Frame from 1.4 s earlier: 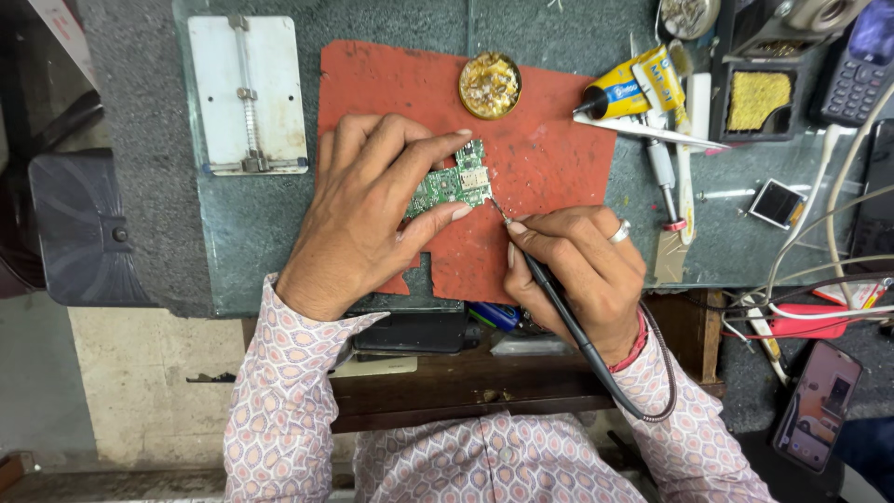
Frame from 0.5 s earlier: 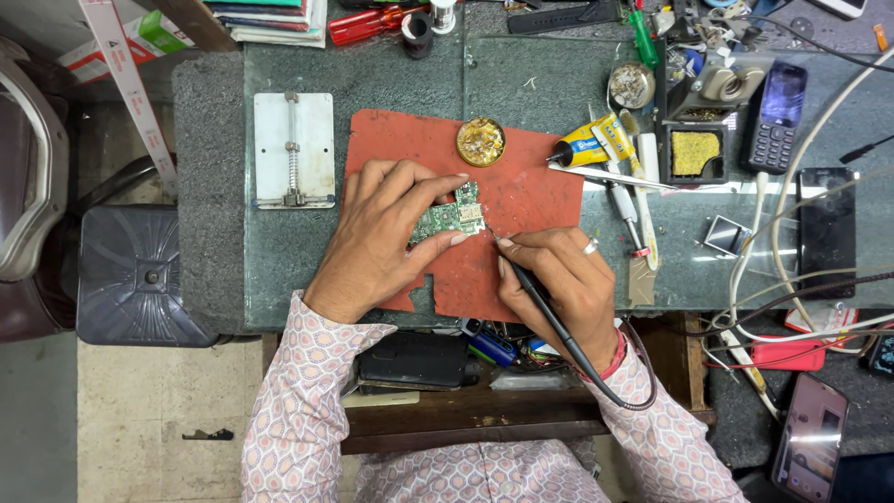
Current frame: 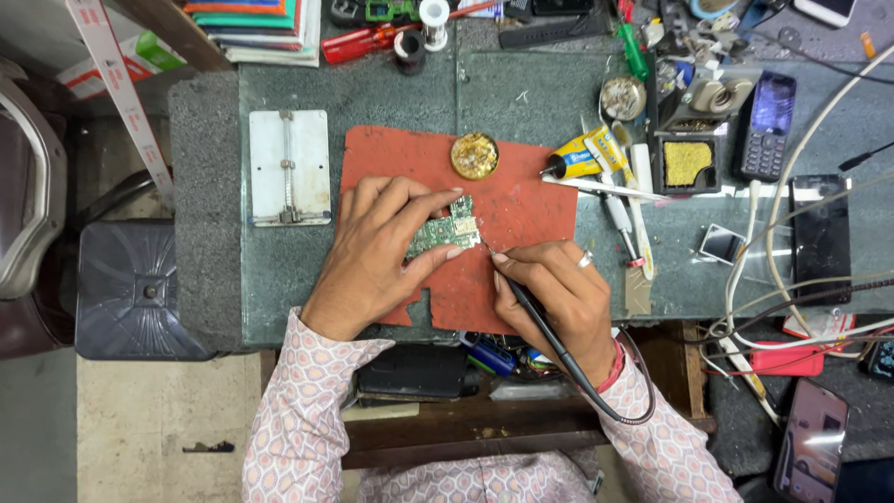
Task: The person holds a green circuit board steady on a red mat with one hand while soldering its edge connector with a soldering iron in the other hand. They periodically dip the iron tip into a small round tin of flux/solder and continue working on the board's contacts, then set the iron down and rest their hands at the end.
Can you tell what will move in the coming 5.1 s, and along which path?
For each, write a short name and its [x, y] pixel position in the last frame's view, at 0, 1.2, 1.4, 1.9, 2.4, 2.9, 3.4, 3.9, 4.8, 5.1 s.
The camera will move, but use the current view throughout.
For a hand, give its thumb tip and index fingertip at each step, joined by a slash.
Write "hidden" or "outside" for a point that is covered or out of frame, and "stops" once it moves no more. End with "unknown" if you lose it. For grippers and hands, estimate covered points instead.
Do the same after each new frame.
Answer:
black soldering iron: [536, 321] [554, 90] [548, 94] [566, 106] [565, 118] [558, 119] [563, 122] [567, 123] [578, 138] [588, 150]
green circuit board: [443, 229] [459, 13] [458, 16] [470, 31] [472, 42] [466, 42] [469, 42] [471, 45] [481, 61] [490, 76]
left hand: [455, 257]/[455, 195] [475, 42]/outside [473, 47]/outside [486, 60]/outside [486, 71]/outside [481, 72]/outside [483, 70]/outside [486, 76]/outside [496, 91]/[497, 15] [505, 105]/[506, 32]
right hand: [500, 282]/[503, 265] [517, 63]/[518, 37] [512, 68]/[513, 42] [527, 79]/[529, 53] [526, 91]/[529, 66] [519, 92]/[520, 68] [523, 95]/[524, 71] [529, 93]/[530, 71] [541, 107]/[543, 84] [548, 119]/[550, 96]

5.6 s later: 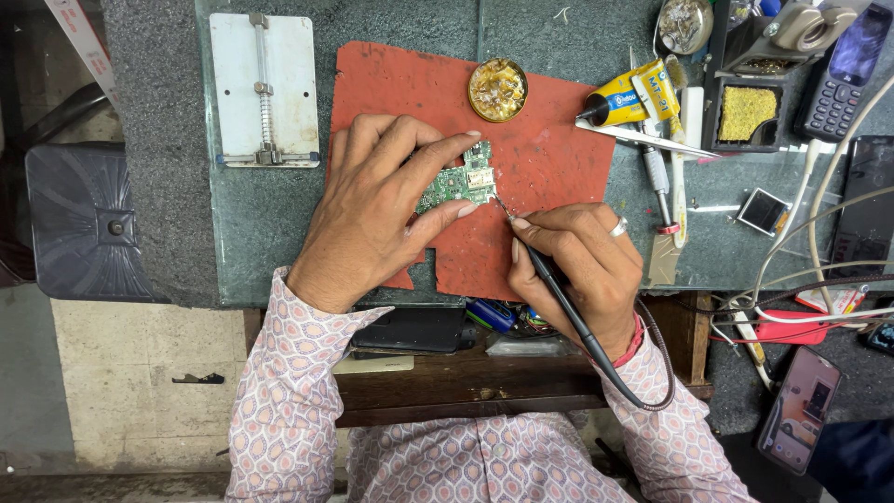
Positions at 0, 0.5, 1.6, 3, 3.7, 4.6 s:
black soldering iron: [556, 292] [555, 299] [563, 313] [574, 326] [570, 336] [625, 305]
green circuit board: [451, 183] [454, 189] [462, 204] [474, 218] [472, 224] [480, 233]
left hand: [469, 211]/[473, 134] [472, 219]/[476, 144] [478, 235]/[483, 159] [491, 245]/[495, 173] [488, 250]/[493, 180] [490, 261]/[499, 191]
right hand: [518, 239]/[521, 227] [514, 250]/[519, 235] [519, 263]/[525, 250] [531, 276]/[537, 264] [528, 283]/[534, 274] [582, 246]/[593, 234]

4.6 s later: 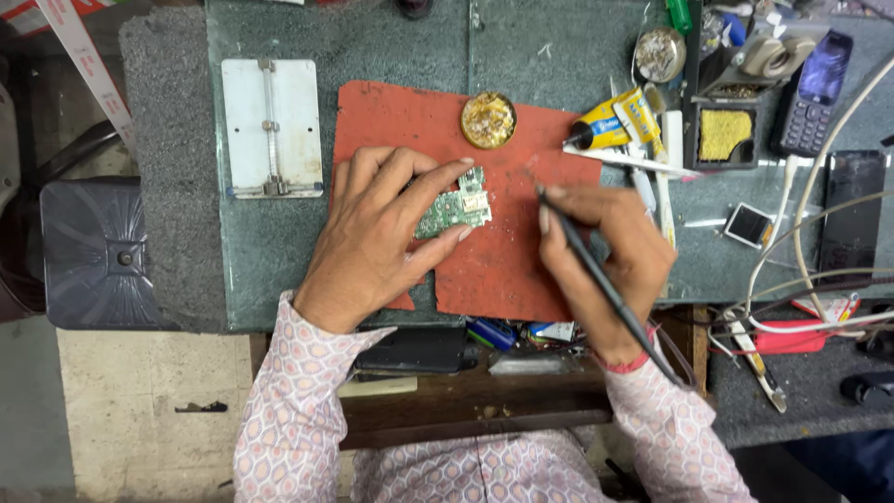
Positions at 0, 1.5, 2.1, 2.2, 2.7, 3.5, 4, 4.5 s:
black soldering iron: [594, 270] [542, 247] [547, 340] [551, 343] [545, 326] [547, 307] [547, 304] [543, 300]
green circuit board: [448, 208] [442, 235] [449, 236] [453, 235] [456, 219] [460, 200] [460, 199] [456, 191]
left hand: [462, 236]/[464, 164] [455, 263]/[456, 194] [463, 261]/[463, 194] [467, 258]/[468, 187] [470, 248]/[468, 177] [476, 229]/[473, 158] [478, 229]/[473, 156] [473, 222]/[468, 150]
right hand: [548, 215]/[557, 201] [501, 191]/[514, 175] [516, 290]/[528, 281] [516, 290]/[525, 281] [511, 274]/[517, 264] [514, 259]/[521, 245] [513, 254]/[519, 243] [510, 252]/[514, 239]

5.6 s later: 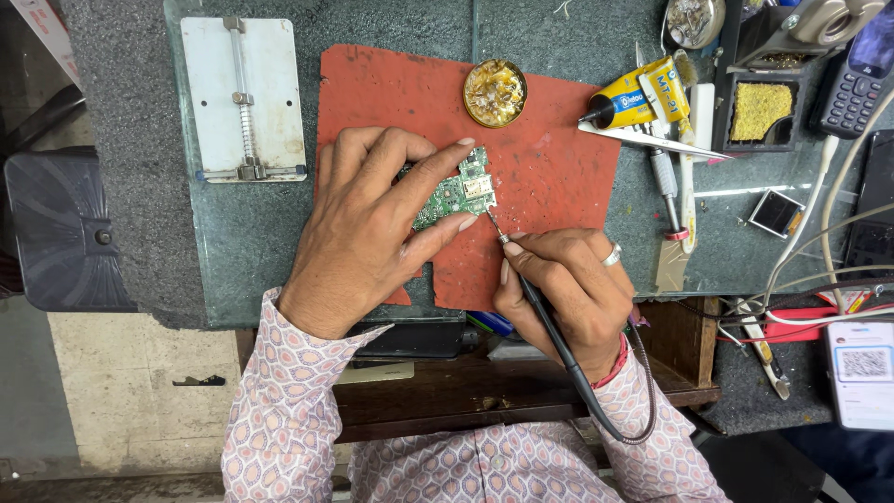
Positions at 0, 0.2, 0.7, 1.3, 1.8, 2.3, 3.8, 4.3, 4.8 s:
black soldering iron: [542, 313] [541, 309] [540, 306] [558, 298] [559, 296] [560, 294] [560, 289] [557, 283] [552, 279]
green circuit board: [450, 194] [449, 194] [448, 190] [449, 180] [452, 176] [451, 175] [452, 172] [448, 169] [445, 167]
left hand: [467, 228]/[465, 147] [466, 227]/[465, 146] [465, 224]/[464, 142] [466, 219]/[468, 135] [467, 216]/[472, 133] stops
right hand: [507, 262]/[512, 251] [508, 254]/[512, 245] [507, 251]/[512, 241] [516, 246]/[520, 232] [517, 243]/[523, 229] [519, 242]/[524, 228] [519, 238]/[527, 223] [517, 233]/[525, 220] [514, 226]/[522, 216]

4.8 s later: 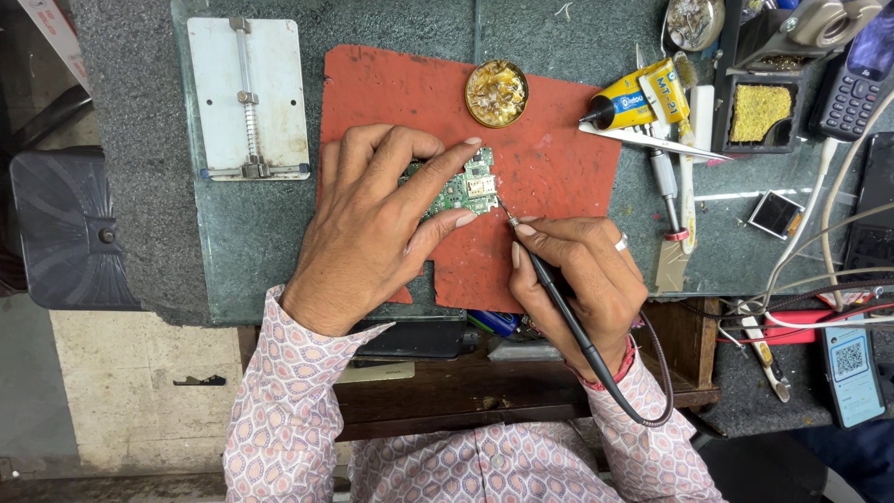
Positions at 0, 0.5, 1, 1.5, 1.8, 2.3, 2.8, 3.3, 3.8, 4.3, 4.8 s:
right hand: [518, 244]/[527, 236] [520, 254]/[525, 243] [510, 253]/[516, 243] [514, 256]/[520, 246] [513, 256]/[517, 247] [514, 258]/[518, 249] [514, 258]/[522, 249] [514, 261]/[518, 252] [515, 255]/[523, 249] [513, 251]/[520, 244] [510, 253]/[514, 243]

